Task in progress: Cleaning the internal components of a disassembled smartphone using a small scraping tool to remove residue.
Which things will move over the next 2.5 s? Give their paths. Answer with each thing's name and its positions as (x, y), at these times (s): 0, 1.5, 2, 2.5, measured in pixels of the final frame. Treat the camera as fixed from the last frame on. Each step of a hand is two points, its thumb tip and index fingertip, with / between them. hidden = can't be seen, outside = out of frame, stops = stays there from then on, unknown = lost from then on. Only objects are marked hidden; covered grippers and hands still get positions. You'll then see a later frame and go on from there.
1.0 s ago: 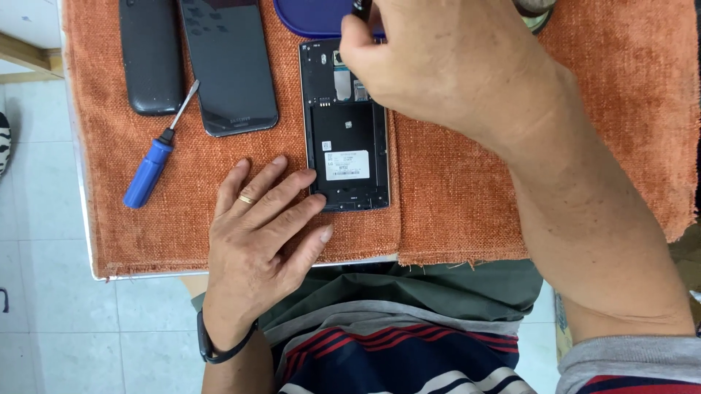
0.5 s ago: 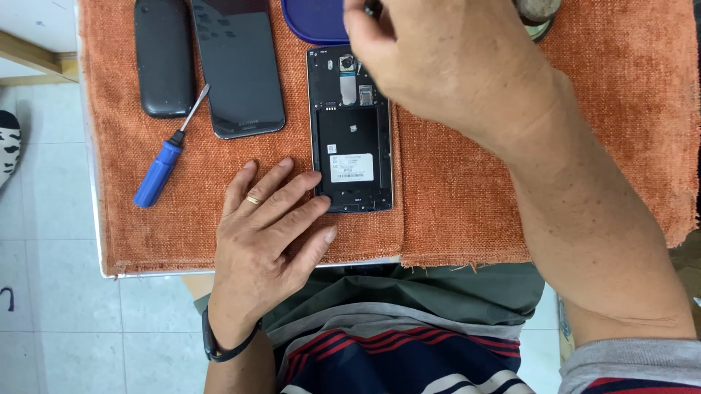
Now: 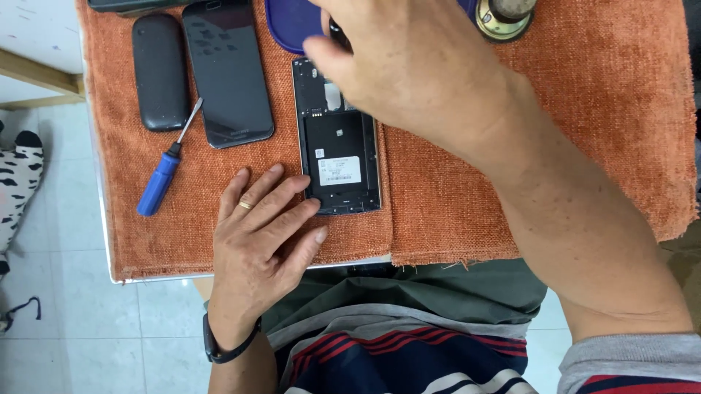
left hand: (326, 227)/(318, 205) outside outside/(205, 18) (346, 236)/(332, 204)

